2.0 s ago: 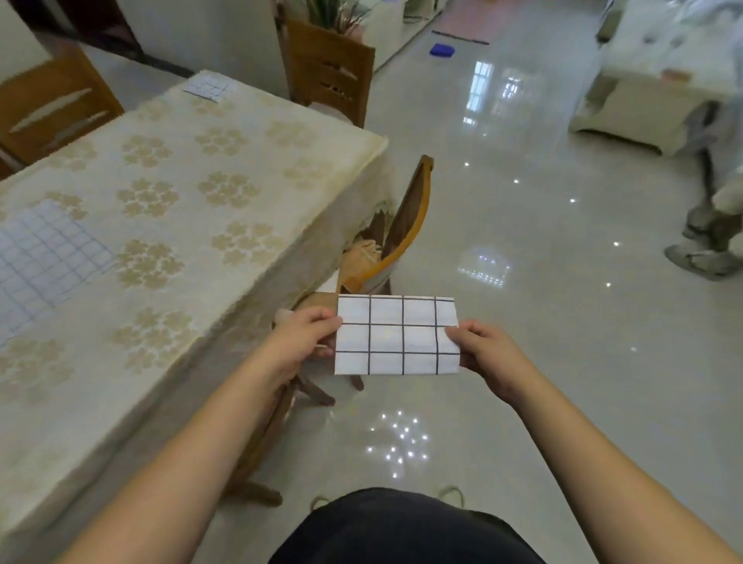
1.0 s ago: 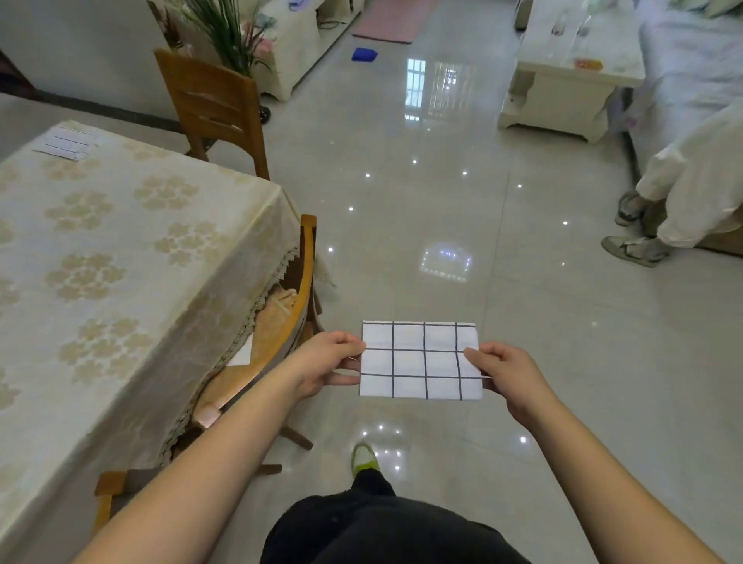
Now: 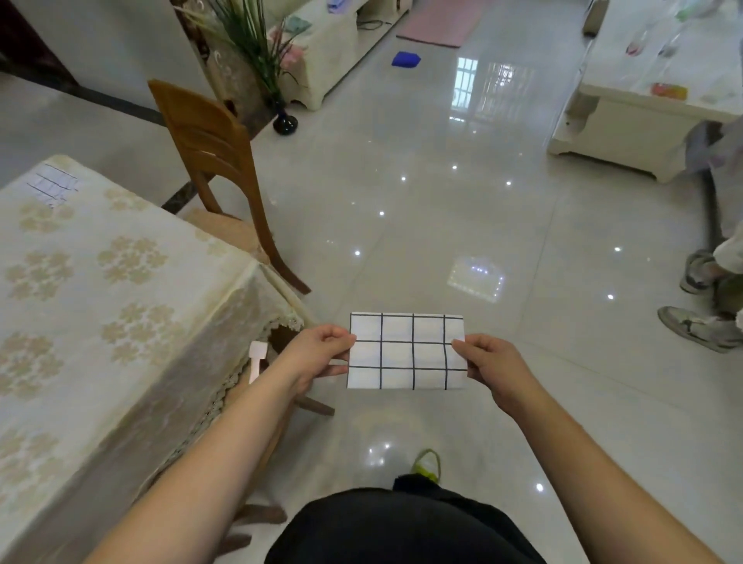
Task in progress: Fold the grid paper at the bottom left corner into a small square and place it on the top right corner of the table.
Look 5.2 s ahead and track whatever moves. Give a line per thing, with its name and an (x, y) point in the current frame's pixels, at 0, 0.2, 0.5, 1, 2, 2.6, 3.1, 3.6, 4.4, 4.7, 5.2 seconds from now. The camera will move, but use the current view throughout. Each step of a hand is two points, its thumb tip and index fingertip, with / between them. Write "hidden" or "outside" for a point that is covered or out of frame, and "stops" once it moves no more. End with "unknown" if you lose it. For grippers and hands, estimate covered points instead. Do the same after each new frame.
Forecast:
folded white grid paper: (407, 351) (426, 317) (424, 283) (384, 211) (349, 124) (303, 96) (260, 73) (227, 60) (136, 74) (107, 83) (67, 91)
left hand: (354, 339)/(355, 343) (376, 306)/(374, 308) (376, 272)/(374, 273) (342, 206)/(340, 202) (314, 120)/(318, 124) (270, 97)/(271, 98) (229, 76)/(229, 74) (198, 58)/(198, 60) (110, 77)/(113, 76) (84, 84)/(88, 85) (54, 92)/(56, 92)
right hand: (451, 344)/(453, 351) (469, 305)/(467, 311) (466, 270)/(463, 275) (411, 188)/(418, 190) (367, 98)/(369, 103) (315, 71)/(318, 71) (269, 49)/(273, 48) (232, 37)/(236, 42) (132, 53)/(136, 58) (100, 65)/(103, 69) (50, 76)/(55, 81)

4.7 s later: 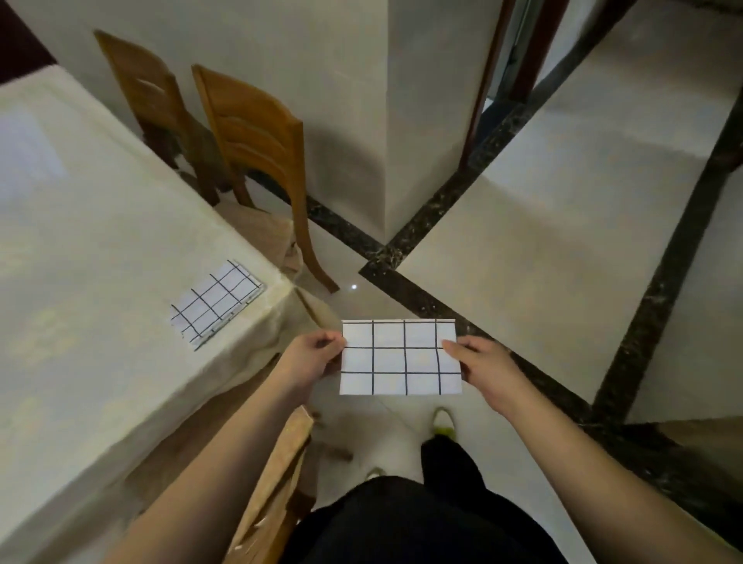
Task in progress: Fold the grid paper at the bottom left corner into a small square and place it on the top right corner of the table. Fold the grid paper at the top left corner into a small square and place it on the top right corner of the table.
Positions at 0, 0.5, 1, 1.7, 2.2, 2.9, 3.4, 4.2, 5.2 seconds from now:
folded white grid paper: (401, 357) (382, 293) (306, 293) (226, 303) (220, 307) (218, 303) (215, 309) stops
left hand: (344, 340)/(351, 343) (329, 295)/(334, 296) (258, 310)/(262, 313) (176, 321)/(179, 319) (173, 323)/(172, 326) (158, 324)/(152, 323) (214, 308)/(195, 295) (214, 308)/(178, 306) (226, 303)/(194, 307)
right hand: (441, 343)/(439, 346) (412, 265)/(409, 270) (325, 257)/(326, 265) (242, 266)/(247, 269) (231, 271)/(242, 269) (228, 263)/(242, 258) (214, 303)/(199, 283) (220, 302)/(206, 276) (226, 276)/(217, 271)

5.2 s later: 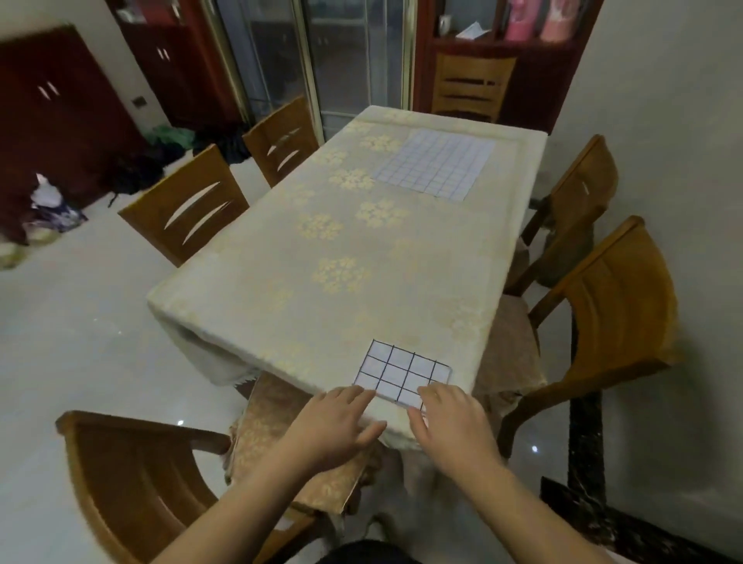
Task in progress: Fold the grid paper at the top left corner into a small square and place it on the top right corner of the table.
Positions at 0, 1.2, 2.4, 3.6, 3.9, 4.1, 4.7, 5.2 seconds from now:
left hand: (383, 419)/(374, 383) outside outside outside outside/(8, 229) (14, 219)/(25, 210) (89, 161)/(102, 155) (144, 124)/(157, 121)
right hand: (410, 404)/(416, 384) outside outside outside/(15, 263) (25, 237)/(45, 231) (36, 218)/(53, 211) (99, 160)/(116, 155) (154, 130)/(169, 126)

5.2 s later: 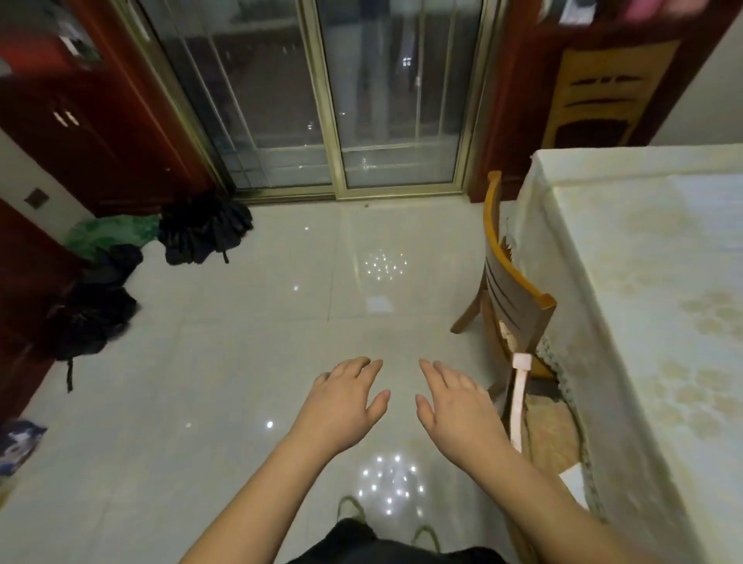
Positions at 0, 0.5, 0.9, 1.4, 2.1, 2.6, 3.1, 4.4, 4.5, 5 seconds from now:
white grid paper sheet: (717, 209) (717, 209) (717, 209) (717, 209) (717, 209) (717, 209) (717, 209) (680, 238) (679, 236) (677, 243)
left hand: (386, 386)/(379, 352) (389, 294)/(396, 268) (447, 245)/(460, 228) (528, 208)/(544, 198) (588, 178)/(613, 175) (628, 190)/(653, 190) (678, 225)/(704, 221) (597, 250)/(621, 247) (597, 249)/(623, 246) (600, 256)/(631, 254)
right hand: (416, 392)/(421, 356) (407, 292)/(418, 272) (463, 251)/(480, 237) (541, 217)/(555, 213) (605, 192)/(631, 194) (641, 198)/(673, 201) (688, 234)/(721, 236) (599, 261)/(619, 280) (600, 260)/(630, 272) (652, 323)/(668, 347)

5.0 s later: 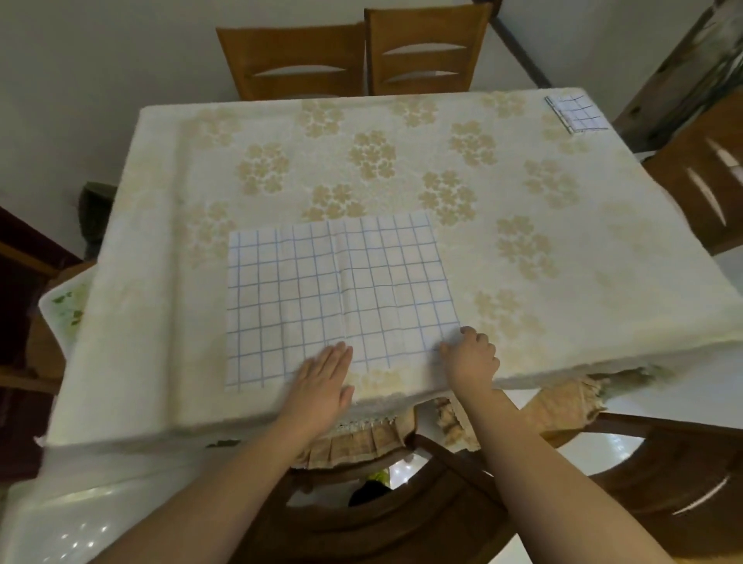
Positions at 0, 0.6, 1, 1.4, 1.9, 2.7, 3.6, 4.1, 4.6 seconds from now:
white grid paper sheet: (340, 295) (344, 291) (337, 293) (310, 287) (283, 300) (282, 306) (283, 307) (283, 298) (285, 330)
left hand: (352, 381)/(348, 343) (368, 379)/(366, 343) (367, 371)/(362, 331) (285, 310)/(303, 320) (249, 325)/(248, 319) (223, 312)/(216, 309) (232, 293)/(221, 289) (218, 289)/(211, 272) (203, 313)/(202, 306)
right hand: (443, 344)/(463, 333) (444, 339)/(462, 344) (407, 316)/(411, 320) (312, 338)/(315, 334) (247, 355)/(255, 347) (316, 312)/(331, 290) (330, 291)/(340, 289) (338, 279)/(340, 267) (347, 301)/(348, 298)

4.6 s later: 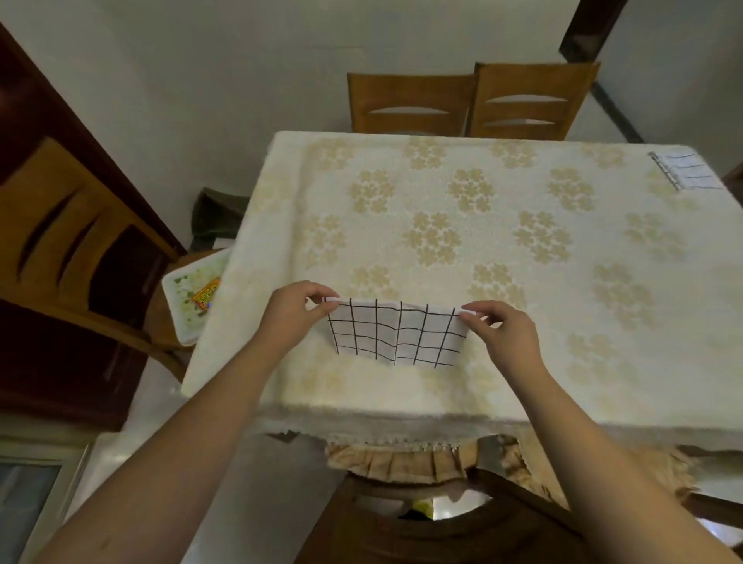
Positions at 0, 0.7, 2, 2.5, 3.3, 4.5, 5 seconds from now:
white grid paper sheet: (397, 331) (403, 360) (413, 335) (426, 338) (428, 344) (424, 340) (439, 356)
left hand: (335, 304)/(336, 297) (349, 307)/(352, 306) (381, 340)/(381, 322) (435, 366)/(437, 363) (415, 366)/(404, 333) (419, 370)/(413, 338) (453, 406)/(451, 375)
right hand: (462, 314)/(463, 311) (475, 328)/(473, 330) (452, 372)/(449, 360) (459, 370)/(461, 361) (462, 337)/(462, 330) (442, 377)/(457, 385) (476, 330)/(478, 325)

